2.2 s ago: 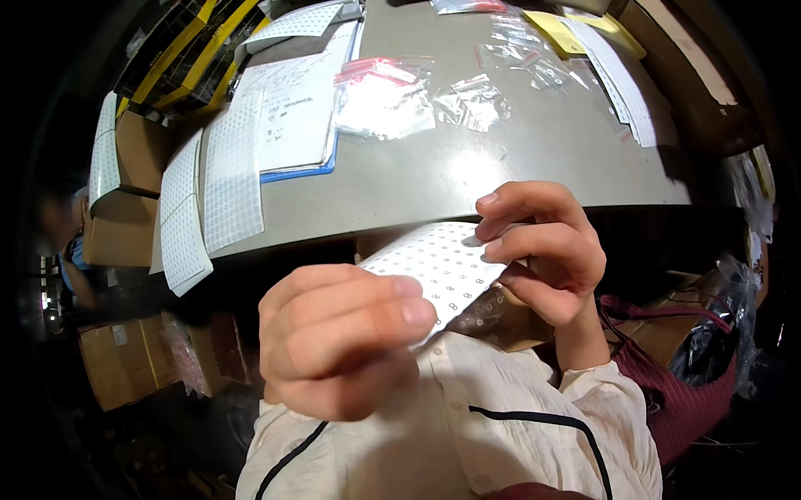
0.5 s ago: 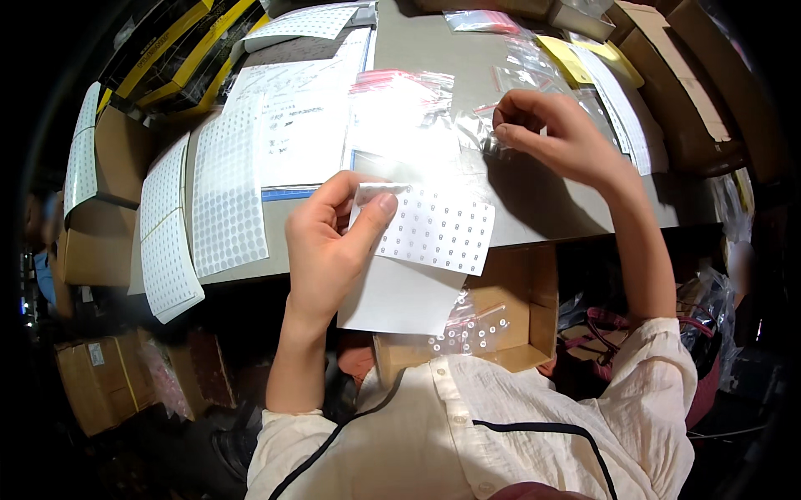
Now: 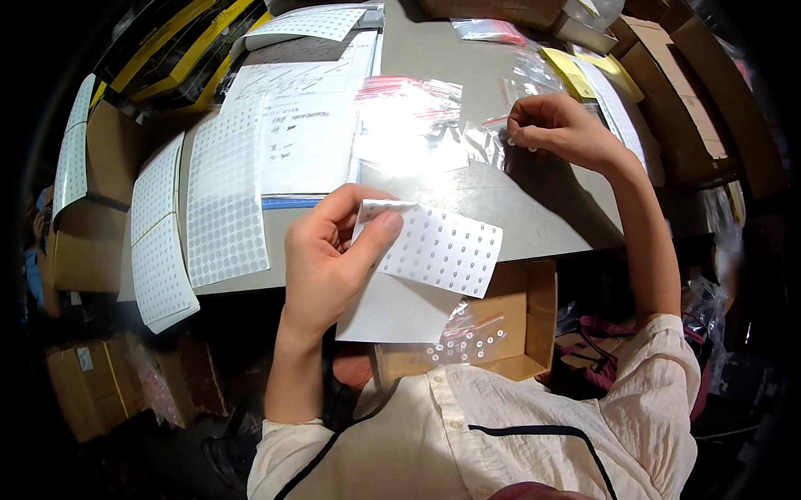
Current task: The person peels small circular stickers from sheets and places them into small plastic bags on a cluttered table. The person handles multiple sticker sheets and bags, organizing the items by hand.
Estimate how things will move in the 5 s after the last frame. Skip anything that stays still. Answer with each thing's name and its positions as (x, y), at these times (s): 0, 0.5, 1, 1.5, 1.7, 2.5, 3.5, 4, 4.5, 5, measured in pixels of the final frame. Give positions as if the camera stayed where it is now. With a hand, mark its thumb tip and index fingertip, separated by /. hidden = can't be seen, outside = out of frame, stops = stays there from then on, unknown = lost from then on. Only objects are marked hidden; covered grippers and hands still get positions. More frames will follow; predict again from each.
white sticker sheet printed with 8s: (419, 265) (419, 263) (418, 263) (415, 262) (415, 263) (406, 261) (465, 276) (452, 282) (422, 267) (402, 267)
small clear zip bag: (487, 145) (487, 145) (488, 168) (475, 180) (468, 183) (504, 304) hidden hidden hidden hidden
small clear zip bag: hidden hidden hidden hidden hidden hidden (544, 168) (544, 168) (528, 167) (533, 171)
small clear zip bag: hidden hidden hidden hidden hidden hidden (519, 205) (519, 205) (519, 205) (490, 203)
left hand: (396, 220)/(398, 209) (389, 218)/(392, 206) (385, 219)/(386, 203) (367, 212)/(369, 200) (367, 216)/(366, 200) (330, 207)/(339, 188) (427, 245)/(428, 232) (423, 230)/(420, 227) (383, 218)/(375, 213) (336, 214)/(341, 198)
right hand: (517, 135)/(522, 141) (530, 158)/(546, 141) (515, 193)/(498, 163) (501, 168)/(503, 152) (502, 168)/(506, 145) (557, 306)/(535, 274) (538, 248)/(532, 219) (525, 246)/(519, 225) (542, 164)/(546, 160) (504, 206)/(498, 188)

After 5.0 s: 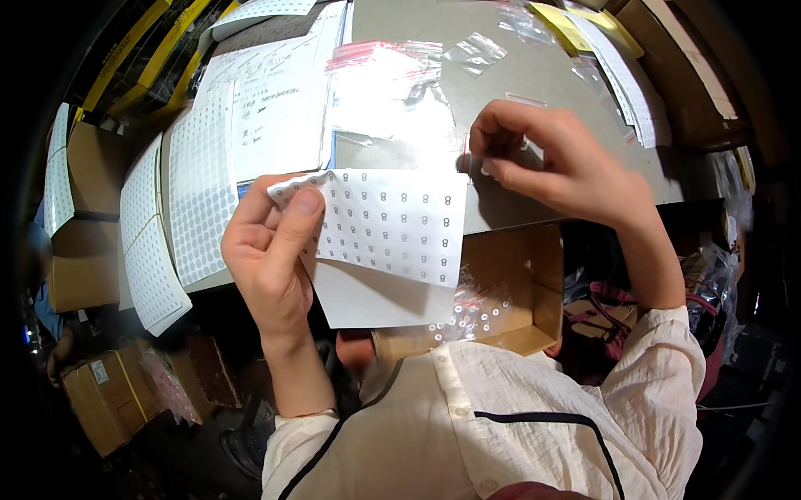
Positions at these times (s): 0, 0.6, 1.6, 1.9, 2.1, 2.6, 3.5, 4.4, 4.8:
white sticker sheet printed with 8s: (384, 244) (377, 244) (409, 239) (427, 235) (424, 233) (430, 232) (419, 237) (411, 233) (383, 250)
small clear zip bag: (526, 119) (526, 119) (526, 119) (526, 119) (526, 119) (526, 119) (526, 119) (526, 119) (504, 257)
small clear zip bag: (476, 52) (476, 52) (476, 52) (476, 52) (470, 55) (477, 104) (477, 104) (477, 104) (473, 221)
left hand: (306, 194)/(313, 175) (290, 202)/(301, 182) (392, 190)/(390, 187) (390, 185)/(392, 181) (384, 190)/(386, 185) (380, 192)/(379, 186) (370, 196)/(367, 187) (340, 191)/(339, 179) (265, 192)/(281, 186)
right hand: (497, 168)/(489, 149) (513, 160)/(509, 122) (464, 210)/(445, 193) (480, 49)/(490, 54) (471, 46)/(478, 47) (541, 59)/(543, 45) (581, 97)/(577, 110) (530, 130)/(516, 85) (544, 260)/(497, 230)

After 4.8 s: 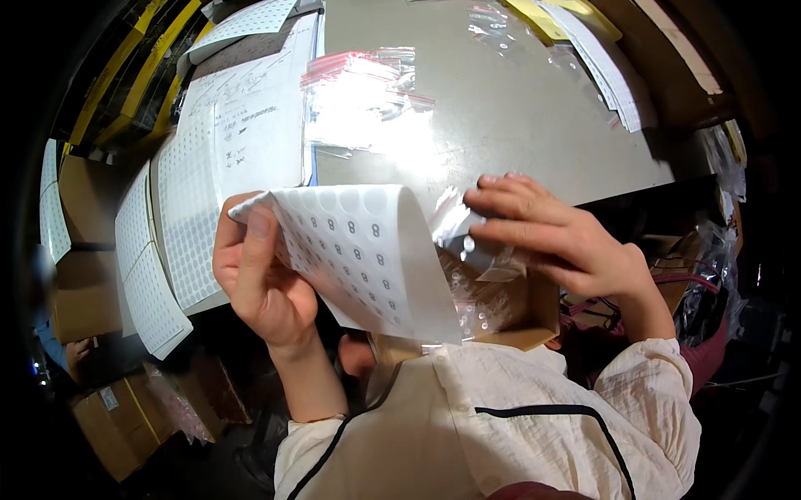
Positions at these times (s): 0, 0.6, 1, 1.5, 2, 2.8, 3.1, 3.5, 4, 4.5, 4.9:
white sticker sheet printed with 8s: (369, 260) (373, 232) (400, 256) (396, 274) (460, 275) (405, 242) (403, 252) (398, 250) (400, 248) (383, 255) (401, 252)
small clear zip bag: (497, 32) (490, 31) (475, 118) (483, 155) (483, 155) (483, 155) (483, 155) (483, 155) (483, 155) (471, 152) (466, 151)
small clear zip bag: hidden (483, 20) (507, 94) (509, 94) (509, 94) (509, 94) (509, 94) (488, 96) (498, 93) stops
small clear zip bag: hidden hidden (521, 121) (535, 124) (572, 141) (557, 135) (548, 128) stops
left hand: (249, 213)/(264, 206) (275, 200)/(287, 188) (311, 213)/(326, 198) (311, 231)/(334, 216) (413, 232)/(407, 242) (333, 188)/(342, 207) (332, 199)/(338, 216) (328, 201)/(335, 218) (333, 191)/(345, 197) stops
right hand: (534, 254)/(483, 228) (481, 74)/(485, 24) (506, 262)/(475, 162) (553, 184)/(554, 129) (482, 234)/(488, 204) (564, 125)/(563, 120) (548, 128)/(563, 118) (508, 93)/(503, 78) (466, 108)/(478, 84) (398, 197)/(379, 182) (487, 155)/(490, 145)

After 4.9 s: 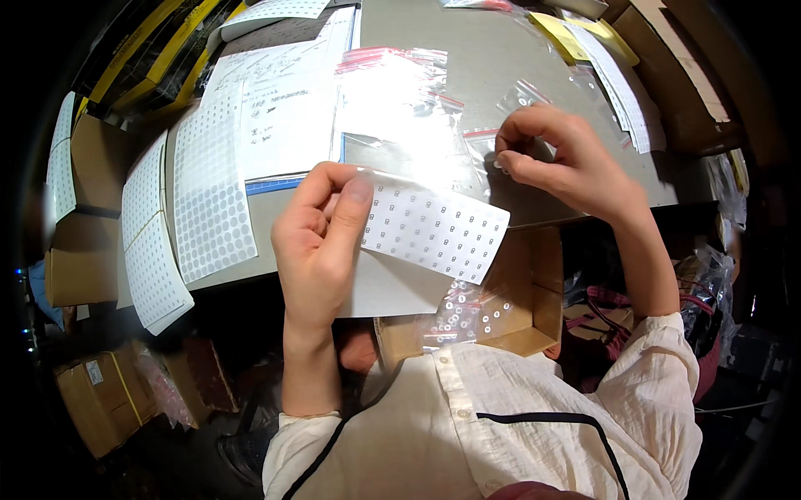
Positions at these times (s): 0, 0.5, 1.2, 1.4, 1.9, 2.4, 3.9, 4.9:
white sticker sheet printed with 8s: (423, 244) (400, 237) (350, 258) (361, 246) (380, 246) (447, 240) (403, 251) (450, 242)
small clear zip bag: hidden hidden (588, 83) (588, 83) (575, 80) (540, 182) (547, 209) hidden
left hand: (361, 180)/(372, 189) (288, 181)/(311, 172) (245, 189)/(270, 174) (247, 183)/(273, 169) (264, 186)/(284, 175) (368, 192)/(377, 195) (294, 190)/(321, 177) (374, 194)/(381, 199)
right hand: (509, 162)/(511, 153) (530, 127)/(515, 79) (611, 153)/(594, 141) (594, 141)/(604, 112) (540, 150)/(551, 87) (511, 230)/(501, 160) (558, 215)/(570, 177) (529, 242)/(519, 168)

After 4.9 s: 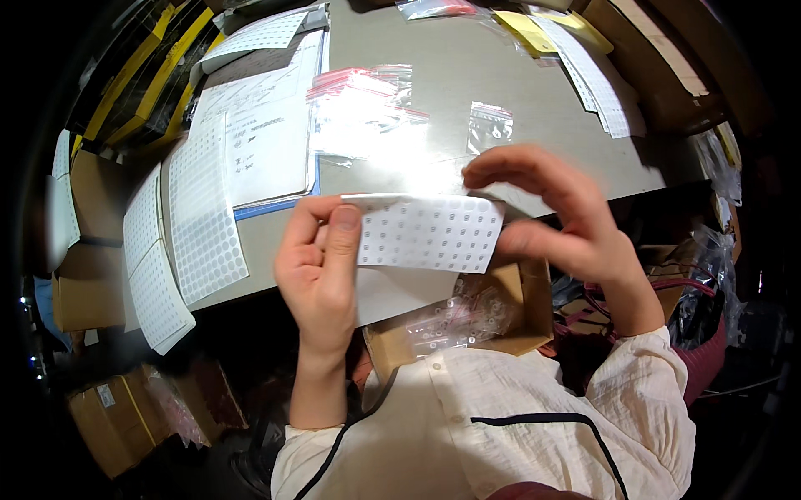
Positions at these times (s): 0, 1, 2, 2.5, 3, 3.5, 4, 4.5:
white sticker sheet printed with 8s: (419, 250) (440, 262) (428, 223) (418, 218) (390, 242) (423, 237) stops
small clear zip bag: (489, 127) (489, 127) (489, 127) (474, 54) (512, 119) (492, 127) (490, 107) (490, 107)
left hand: (342, 212)/(351, 215) (413, 228)/(402, 216) (400, 194)/(387, 184) (383, 197)/(370, 185) (299, 195)/(300, 183) (384, 200)/(383, 177) (397, 194)/(393, 184) (393, 192)/(386, 192)
right hand: (496, 243)/(481, 171) (486, 228)/(477, 203) (504, 35)/(498, 35) (478, 61)/(486, 43) (512, 116)/(514, 96) (497, 113)/(483, 96) (449, 183)/(441, 159) (503, 102)/(506, 98)

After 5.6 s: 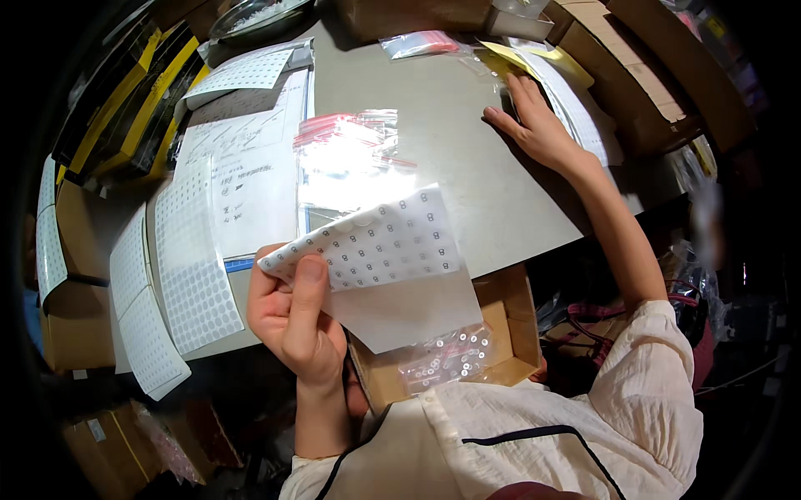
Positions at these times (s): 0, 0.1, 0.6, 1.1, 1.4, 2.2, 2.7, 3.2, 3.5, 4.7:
white sticker sheet printed with 8s: (390, 265) (386, 260) (394, 264) (383, 261) (387, 264) (421, 312) (423, 307) (382, 307) stops
stack of white and yellow sheets: (556, 90) (562, 83) (569, 68) (552, 71) (569, 94) stops
bunch of small clear zip bags: (476, 62) (476, 62) (476, 62) (476, 62) (474, 65) (457, 152) stops
small clear zip bag: hidden hidden hidden hidden hidden (522, 222) (522, 222) (516, 225) (516, 225) (471, 341)
left hand: (310, 254)/(307, 248) (308, 258)/(306, 251) (317, 260)/(312, 251) (306, 260)/(302, 251) (311, 264)/(306, 257) (369, 277)/(373, 286) (393, 274)/(388, 287) (319, 266)/(318, 289) (309, 268)/(313, 283) (307, 265)/(318, 265)
right hand: (492, 111)/(515, 77) (502, 99)/(528, 71) (566, 65)/(548, 64) (492, 71)/(490, 56) (461, 82)/(470, 56) (480, 219)/(465, 172) (454, 281)/(446, 263) (533, 221)/(536, 217) (523, 223)/(540, 200) (489, 287)/(490, 243)

